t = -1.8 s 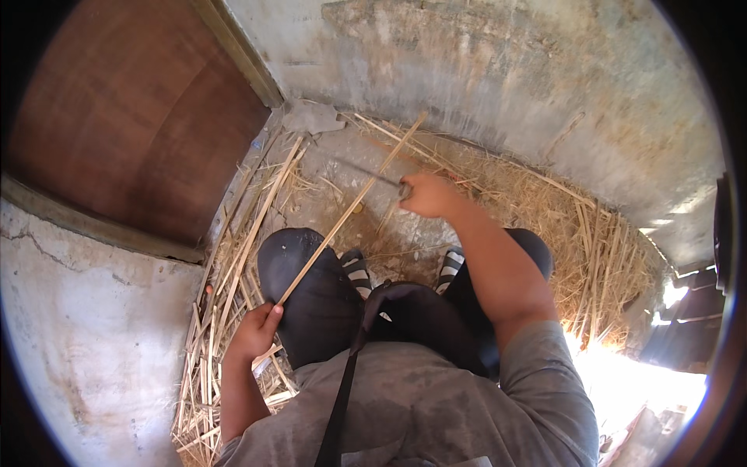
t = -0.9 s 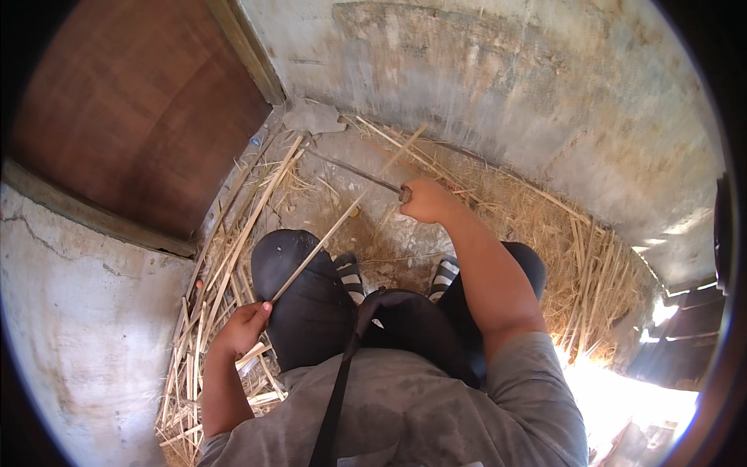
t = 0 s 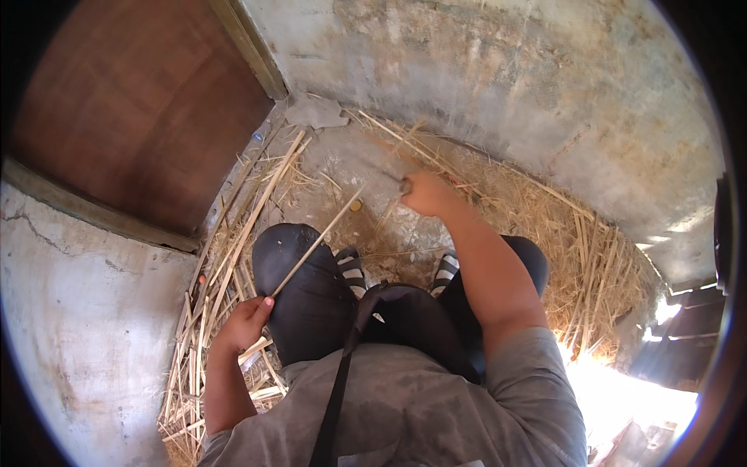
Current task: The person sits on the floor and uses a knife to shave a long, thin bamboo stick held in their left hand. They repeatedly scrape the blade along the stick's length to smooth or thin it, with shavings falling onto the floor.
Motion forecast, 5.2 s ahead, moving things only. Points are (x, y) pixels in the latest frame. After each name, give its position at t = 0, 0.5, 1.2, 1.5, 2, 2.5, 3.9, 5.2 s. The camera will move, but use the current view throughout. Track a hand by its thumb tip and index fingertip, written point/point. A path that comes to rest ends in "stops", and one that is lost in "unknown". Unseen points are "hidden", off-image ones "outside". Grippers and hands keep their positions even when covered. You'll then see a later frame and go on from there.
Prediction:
long-bladed knife: (373, 169) (371, 184) (367, 173) (368, 182) (336, 204) (324, 224) (370, 177) (327, 226)
right hand: (404, 201)/(405, 183) (397, 206)/(394, 192) (392, 208)/(395, 192) (390, 212)/(391, 195) (385, 219)/(386, 203) (384, 227)/(380, 208) (400, 205)/(396, 193) (380, 226)/(381, 213)

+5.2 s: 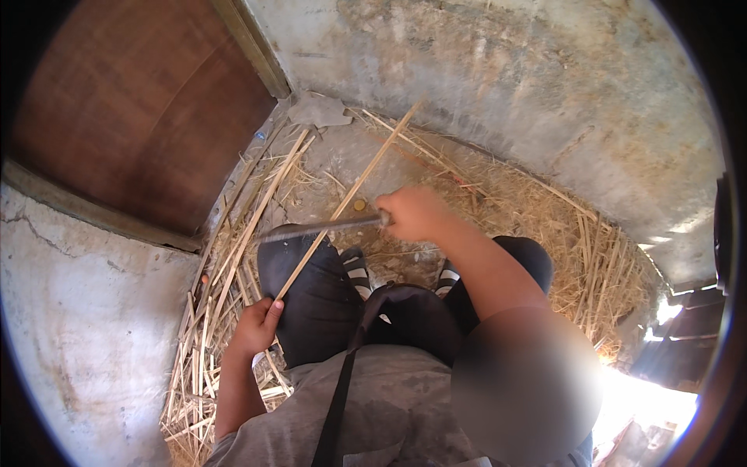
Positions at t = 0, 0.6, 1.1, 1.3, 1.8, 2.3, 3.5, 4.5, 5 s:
long-bladed knife: (334, 225) (371, 193) (339, 216) (381, 179) (375, 178) (378, 176) (343, 213) (330, 231) (327, 232)
right hand: (387, 226)/(389, 212) (395, 215)/(396, 200) (383, 229)/(379, 214) (403, 208)/(402, 192) (394, 208)/(396, 193) (402, 206)/(401, 192) (390, 230)/(386, 209) (384, 235)/(385, 217) (380, 241)/(380, 225)

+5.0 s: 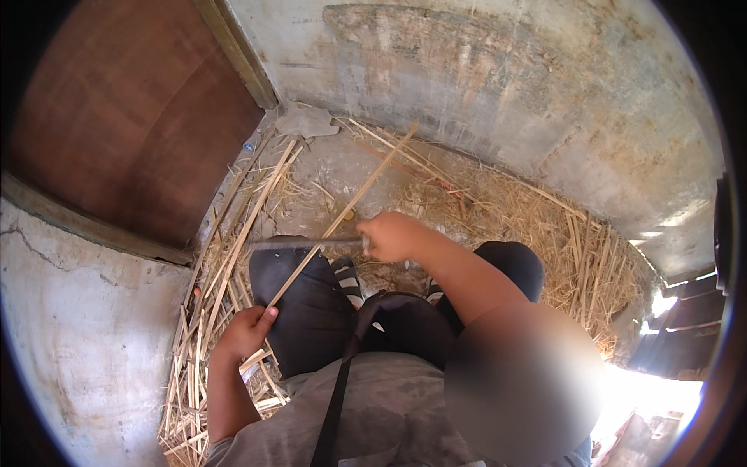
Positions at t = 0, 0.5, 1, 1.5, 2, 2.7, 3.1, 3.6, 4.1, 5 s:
long-bladed knife: (317, 243) (348, 210) (327, 214) (351, 206) (360, 200) (320, 238) (330, 228) (330, 226) (323, 242) (349, 215)
right hand: (371, 251)/(370, 235) (381, 233)/(382, 215) (376, 235)/(383, 220) (379, 227)/(382, 214) (384, 227)/(384, 209) (377, 241)/(375, 225) (378, 240)/(377, 226) (380, 241)/(377, 223) (373, 247)/(371, 233) (377, 236)/(378, 220)

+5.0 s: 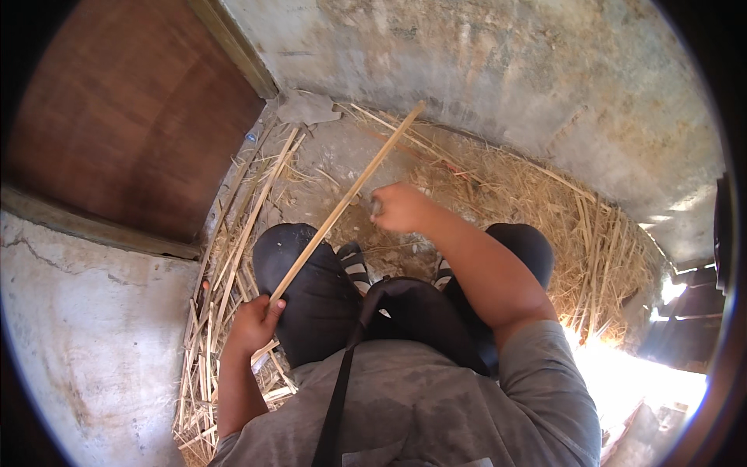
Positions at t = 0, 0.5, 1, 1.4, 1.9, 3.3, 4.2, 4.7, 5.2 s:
long-bladed knife: (350, 200) (343, 210) (341, 209) (366, 182) (363, 178) (378, 165) (316, 221) (326, 210) (319, 239)
left hand: (282, 303)/(269, 318) (283, 302)/(271, 316) (282, 302)/(271, 317) (282, 302)/(269, 316) (282, 302)/(268, 316) (282, 301)/(270, 315) (272, 311)/(275, 333) (276, 310)/(273, 328) (279, 308)/(271, 324)
right hand: (380, 220)/(381, 204) (380, 229)/(381, 212) (379, 224)/(379, 209) (390, 207)/(389, 189) (389, 208)/(390, 193) (396, 193)/(398, 181) (361, 238)/(371, 217) (379, 223)/(375, 207) (380, 232)/(378, 215)

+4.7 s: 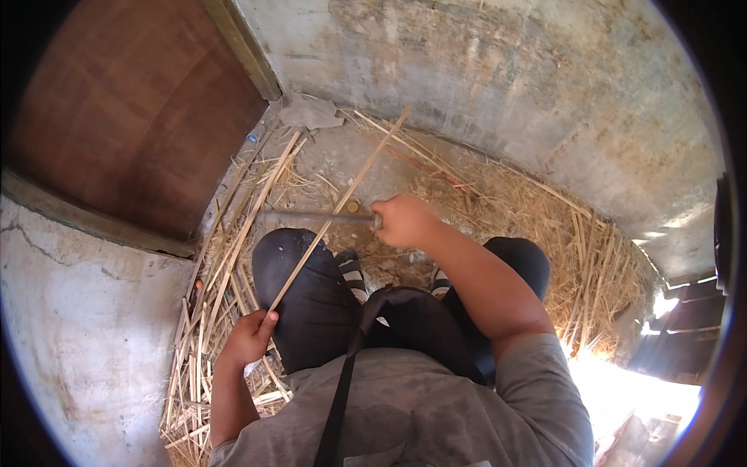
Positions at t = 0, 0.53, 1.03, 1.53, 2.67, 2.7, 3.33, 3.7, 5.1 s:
long-bladed knife: (330, 216) (321, 244) (339, 231) (357, 208) (392, 150) (396, 159) (345, 210) (389, 157) (402, 112)
right hand: (383, 231)/(380, 216) (383, 241)/(381, 223) (384, 230)/(386, 216) (390, 224)/(387, 207) (413, 191)/(415, 178) (409, 197)/(410, 183) (396, 224)/(388, 207) (411, 196)/(413, 180) (411, 167)/(423, 158)

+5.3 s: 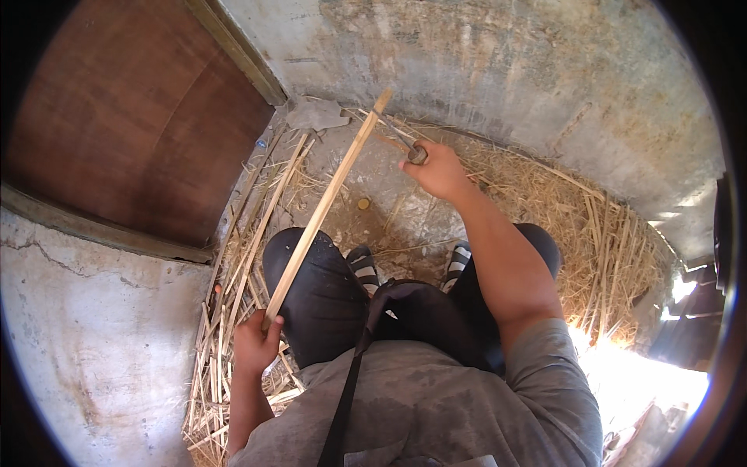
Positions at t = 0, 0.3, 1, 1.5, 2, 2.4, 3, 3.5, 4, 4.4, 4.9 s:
long thin bamboo stick: (324, 204) (323, 202) (336, 205) (346, 208) (343, 209) (345, 209) (344, 208) (347, 207) (345, 207) (342, 207) (347, 213)
long-bladed knife: (396, 132) (383, 156) (329, 224) (338, 221) (373, 196) (329, 226) (394, 156) (398, 158) (388, 179) (322, 239) (326, 238)
right hand: (403, 166)/(414, 156) (400, 182)/(405, 169) (387, 223)/(385, 207) (392, 218)/(387, 202) (394, 214)/(394, 194) (393, 221)/(391, 201) (411, 191)/(411, 176) (408, 193)/(408, 178) (405, 203)/(403, 186) (387, 228)/(379, 212) (383, 235)/(381, 216)

